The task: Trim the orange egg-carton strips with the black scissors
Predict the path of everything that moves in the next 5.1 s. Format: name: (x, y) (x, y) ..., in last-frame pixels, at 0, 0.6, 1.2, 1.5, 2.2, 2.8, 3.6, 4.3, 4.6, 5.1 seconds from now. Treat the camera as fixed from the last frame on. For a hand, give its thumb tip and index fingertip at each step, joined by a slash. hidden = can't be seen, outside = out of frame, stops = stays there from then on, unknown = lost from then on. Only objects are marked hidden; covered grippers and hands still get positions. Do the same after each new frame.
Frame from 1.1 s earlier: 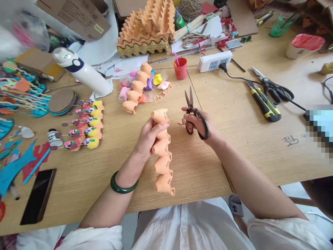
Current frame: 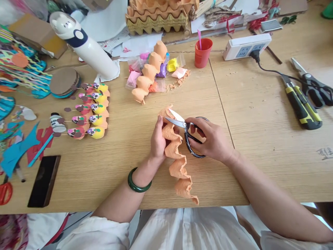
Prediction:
orange egg-carton strip: (176, 156) (179, 156) (184, 160) (185, 160) (186, 161) (187, 161) (182, 159) (180, 157) (180, 157) (186, 156)
black scissors: (188, 129) (190, 129) (192, 132) (192, 132) (193, 133) (193, 130) (206, 125) (193, 134) (193, 134) (201, 132)
left hand: (162, 111)/(175, 119) (164, 116)/(179, 118) (167, 120)/(178, 116) unknown
right hand: (188, 136)/(184, 123) (188, 134)/(184, 118) (190, 134)/(185, 122) (191, 134)/(187, 123) (192, 134)/(188, 124) (191, 132)/(188, 120) (191, 123)/(192, 120) (191, 137)/(186, 129) (191, 137)/(184, 129) (187, 135)/(185, 134)

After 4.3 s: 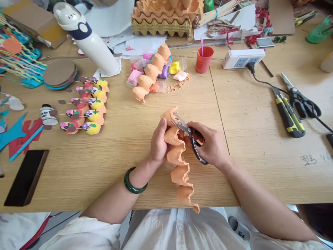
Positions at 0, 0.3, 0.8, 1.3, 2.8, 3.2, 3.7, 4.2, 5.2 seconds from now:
orange egg-carton strip: (178, 157) (178, 157) (184, 156) (180, 157) (168, 160) (167, 160) (167, 159) (166, 158) (176, 146)
black scissors: (191, 135) (191, 135) (199, 133) (201, 134) (207, 137) (207, 139) (204, 139) (208, 127) (209, 132)
left hand: (163, 114)/(179, 118) (165, 114)/(179, 115) (174, 120)/(174, 118) (171, 120)/(173, 117) (181, 127)/(184, 130) unknown
right hand: (189, 138)/(185, 130) (189, 138)/(183, 130) (185, 135)/(184, 134) (188, 136)/(186, 138) (197, 136)/(197, 147) (193, 133)/(202, 149) (193, 136)/(202, 149) (208, 116)/(191, 127) (206, 117)/(193, 135)

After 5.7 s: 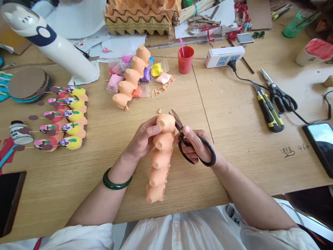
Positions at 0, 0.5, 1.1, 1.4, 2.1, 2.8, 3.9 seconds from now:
orange egg-carton strip: (161, 159) (154, 159) (138, 162) (143, 150) (141, 124) (127, 117) (112, 119)
black scissors: (188, 139) (190, 140) (190, 132) (192, 131) (192, 131) (181, 141) (177, 153)
left hand: (163, 125)/(169, 125) (166, 126)/(164, 132) (170, 148)/(171, 149) (173, 137)/(175, 127) (145, 123)/(154, 122) (140, 130)/(137, 122) (130, 131)/(125, 122)
right hand: (181, 124)/(178, 144) (177, 127)/(180, 145) (177, 140)/(173, 132) (179, 138)/(176, 129) (178, 139)/(176, 126) (170, 146)/(170, 141) (162, 163)/(168, 153)

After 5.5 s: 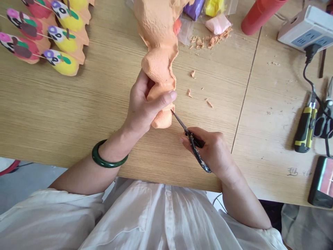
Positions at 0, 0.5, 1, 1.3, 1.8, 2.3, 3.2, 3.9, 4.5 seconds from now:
orange egg-carton strip: (159, 62) (164, 68) (162, 69) (158, 60) (157, 56) (159, 61) (165, 74) (153, 56) (156, 60)
black scissors: (191, 139) (194, 141) (196, 141) (193, 140) (192, 142) (192, 140) (199, 139) (207, 131) (207, 131)
left hand: (179, 92)/(168, 76) (180, 98)/(173, 80) (175, 86)/(170, 85) (174, 86)/(168, 81) (175, 91)/(168, 68) (177, 92)/(171, 71) (171, 80)/(180, 80) (178, 89)/(169, 73) (178, 83)/(168, 86)
right hand: (181, 138)/(185, 142) (176, 143)/(195, 153) (190, 130)/(182, 149) (177, 147)/(181, 145) (175, 145)/(182, 143) (180, 141)/(184, 144) (194, 138)/(185, 150) (201, 112)/(195, 127) (209, 110)/(186, 131)

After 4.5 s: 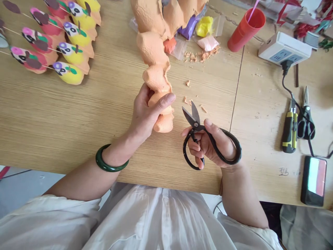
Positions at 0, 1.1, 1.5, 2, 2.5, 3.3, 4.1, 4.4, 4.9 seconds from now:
orange egg-carton strip: (156, 73) (156, 75) (160, 75) (159, 76) (162, 79) (164, 81) (170, 91) (157, 78) (154, 75)
black scissors: (202, 133) (200, 139) (202, 133) (195, 144) (194, 145) (194, 145) (194, 145) (194, 140) (193, 141)
left hand: (175, 92)/(166, 94) (168, 82)/(166, 90) (177, 92)/(171, 93) (174, 90)/(170, 93) (177, 93)/(173, 96) (173, 92)/(172, 97) (170, 89)/(184, 99) (166, 86)/(170, 89) (167, 86)/(166, 95)
right hand: (202, 115)/(182, 134) (183, 137)/(186, 140) (187, 131)/(188, 132) (180, 146)/(183, 145) (183, 145)/(186, 149) (181, 145)/(185, 152) (189, 142)/(180, 158) (178, 143)/(181, 147) (175, 147)/(179, 141)

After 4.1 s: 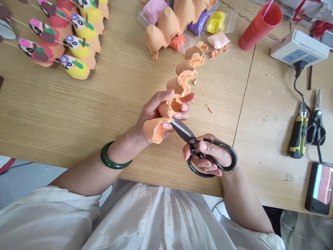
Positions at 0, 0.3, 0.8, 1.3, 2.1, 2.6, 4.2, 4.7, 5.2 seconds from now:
orange egg-carton strip: (178, 89) (165, 75) (162, 72) (150, 65) hidden hidden (164, 79) (159, 73) (155, 67)
black scissors: (200, 147) (200, 141) (199, 142) (201, 142) (197, 141) (193, 141) (194, 141) (193, 142) (207, 133)
left hand: (179, 87)/(192, 99) (174, 84)/(178, 87) (176, 85)/(174, 94) (177, 90)/(162, 79) unknown
right hand: (196, 143)/(185, 159) (184, 143)/(186, 148) (181, 148)/(184, 141) (185, 145)/(185, 141) (179, 144)/(182, 143) (177, 139)/(188, 149) (175, 143)/(182, 139) (177, 135)/(192, 147) (196, 124)/(195, 134)

